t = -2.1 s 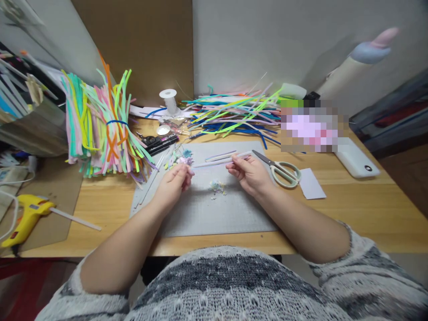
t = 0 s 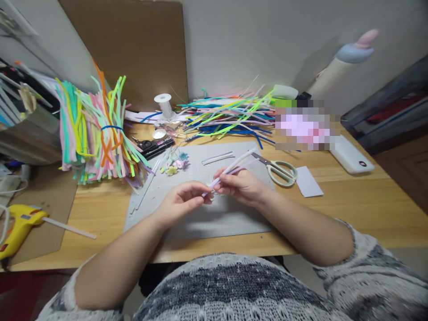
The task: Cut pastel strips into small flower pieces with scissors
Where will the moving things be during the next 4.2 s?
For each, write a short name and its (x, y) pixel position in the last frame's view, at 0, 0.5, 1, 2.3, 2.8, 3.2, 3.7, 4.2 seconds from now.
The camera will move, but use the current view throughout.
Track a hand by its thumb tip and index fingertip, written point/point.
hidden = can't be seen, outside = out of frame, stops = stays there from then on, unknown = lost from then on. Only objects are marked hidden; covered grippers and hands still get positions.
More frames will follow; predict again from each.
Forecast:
pale pink pipe cleaner piece: (231, 168) (227, 174) (231, 169) (222, 170) (224, 169) (235, 178) (234, 181) (238, 178)
lavender pipe cleaner piece: (231, 171) (228, 177) (233, 173) (222, 170) (224, 170) (235, 180) (235, 184) (239, 182)
left hand: (205, 199)/(211, 192) (205, 204)/(209, 197) (206, 205)/(210, 181) (196, 183)/(196, 184) (200, 185)/(198, 186) (215, 212)/(213, 195) (208, 211)/(213, 202) (206, 200)/(207, 186)
right hand: (220, 176)/(217, 176) (218, 183)/(213, 184) (223, 176)/(218, 177) (227, 168)/(225, 165) (227, 167)/(229, 164) (215, 187)/(219, 188) (217, 193)/(219, 193) (214, 192)/(218, 192)

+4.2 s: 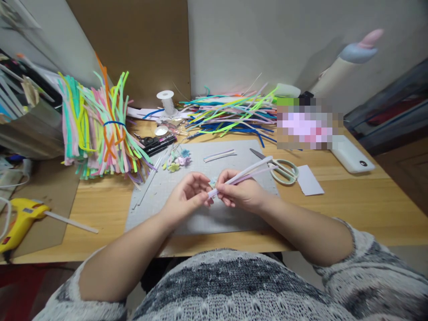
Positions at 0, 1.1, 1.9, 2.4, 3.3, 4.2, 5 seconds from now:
red lighter: hidden hidden hidden hidden hidden (230, 119) (245, 152)
pale pink pipe cleaner piece: (241, 175) (221, 167) (217, 163) (218, 164) (207, 167) (219, 164) (218, 160)
lavender pipe cleaner piece: (241, 178) (221, 167) (217, 163) (217, 163) hidden (218, 165) (219, 161)
left hand: (209, 195)/(210, 182) (203, 171)/(202, 173) (202, 171)/(205, 165) (203, 173)/(206, 168) (203, 175)/(207, 171) (205, 171)/(206, 169) (207, 169)/(205, 169)
right hand: (217, 188)/(220, 188) (218, 152)/(218, 152) unknown

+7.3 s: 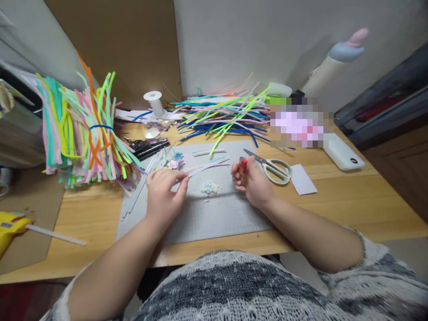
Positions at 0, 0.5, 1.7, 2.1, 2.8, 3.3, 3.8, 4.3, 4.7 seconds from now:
red lighter: (243, 167) (224, 182) (224, 178) (224, 177) (225, 178) (224, 178) (223, 235) (221, 228) (220, 224)
pale pink pipe cleaner piece: (209, 167) (210, 169) (216, 171) (216, 172) (216, 171) (216, 172) (215, 178) (220, 170) (222, 168)
left hand: (186, 178)/(188, 179) (192, 184)/(193, 185) (192, 183)/(195, 187) (193, 184)/(195, 187) (192, 184)/(194, 186) (193, 185)/(194, 187) (193, 186)/(193, 187) (203, 169)/(203, 168) (203, 168)/(202, 169)
right hand: (248, 155)/(234, 169) (218, 183)/(227, 193) (219, 182)/(227, 191) (220, 181)/(225, 189) (221, 180)/(226, 190) (220, 181)/(227, 190) (224, 256)/(230, 243) (217, 247)/(224, 236) (218, 243)/(224, 233)

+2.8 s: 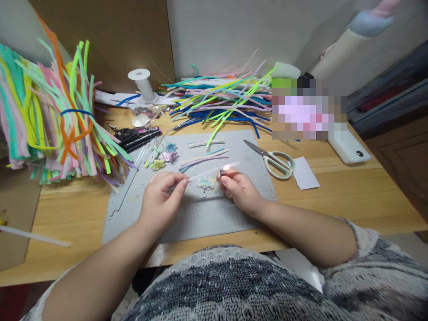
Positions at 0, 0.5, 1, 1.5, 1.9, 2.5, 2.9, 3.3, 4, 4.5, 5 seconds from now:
red lighter: (223, 174) (221, 174) (220, 238) (218, 230) (217, 225) (225, 179) (247, 169) (255, 160) (233, 162) stops
lavender pipe cleaner piece: (205, 160) (205, 160) (205, 160) (205, 160) (212, 160) (212, 156) (225, 172) (222, 163) (218, 163) stops
left hand: (186, 181)/(188, 183) (186, 182)/(188, 184) (187, 183)/(187, 184) (199, 163)/(198, 162) (198, 161)/(198, 163) (192, 160)/(193, 160) (202, 184)/(205, 182) (191, 175)/(191, 180) stops
right hand: (218, 176)/(224, 187) (217, 177)/(224, 187) (221, 263)/(227, 247) (213, 251)/(221, 238) (214, 246)/(220, 234) (223, 184)/(225, 189) (225, 171)/(224, 170) (241, 158)/(238, 156) (232, 162)/(234, 166) (231, 163)/(233, 166) (229, 166)/(232, 169)

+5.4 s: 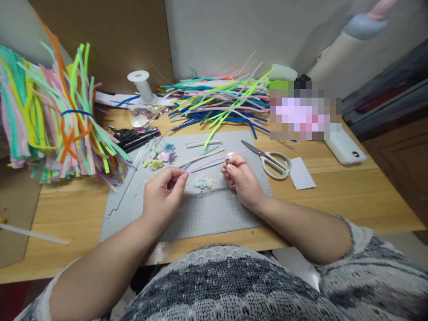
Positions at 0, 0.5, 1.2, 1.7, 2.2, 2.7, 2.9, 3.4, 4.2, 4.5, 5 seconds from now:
red lighter: (228, 163) (217, 176) (212, 203) (210, 200) (235, 173) (251, 163) (239, 165) (226, 164) stops
lavender pipe cleaner piece: (212, 162) (212, 162) (211, 171) stops
cream pipe cleaner piece: (203, 157) (203, 157) (203, 157) (207, 159) (222, 158) (221, 166) (217, 158) stops
left hand: (185, 176)/(186, 178) (185, 173)/(186, 175) (194, 161)/(195, 161) (192, 158)/(192, 160) (200, 173)/(198, 175) (195, 178)/(194, 181) (189, 174)/(189, 176) (188, 175)/(189, 175) (186, 174)/(189, 174) stops
right hand: (226, 166)/(229, 168) (216, 176)/(220, 180) (209, 209)/(212, 203) (207, 207)/(211, 200) (218, 179)/(219, 169) (231, 163)/(232, 162) (245, 156)/(235, 161) (223, 165)/(232, 166) stops

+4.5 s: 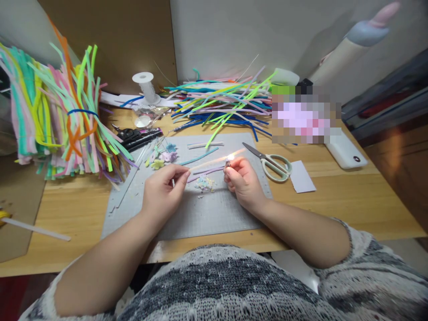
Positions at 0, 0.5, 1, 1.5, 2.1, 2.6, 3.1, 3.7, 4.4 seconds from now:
red lighter: (228, 165) (227, 167) (215, 198) (213, 198) (226, 167) (225, 168) stops
light blue pipe cleaner piece: (198, 159) (198, 159) (198, 159) (203, 151) (213, 162) stops
left hand: (187, 174)/(190, 174) (186, 173)/(188, 174) (195, 166)/(193, 161) (185, 157)/(186, 159) (185, 171)/(186, 173) stops
right hand: (225, 167)/(232, 167) (226, 168)/(231, 169) (211, 207)/(216, 198) (207, 209)/(214, 197) (225, 168)/(229, 170) (225, 170)/(229, 170) (224, 171)/(227, 170) stops

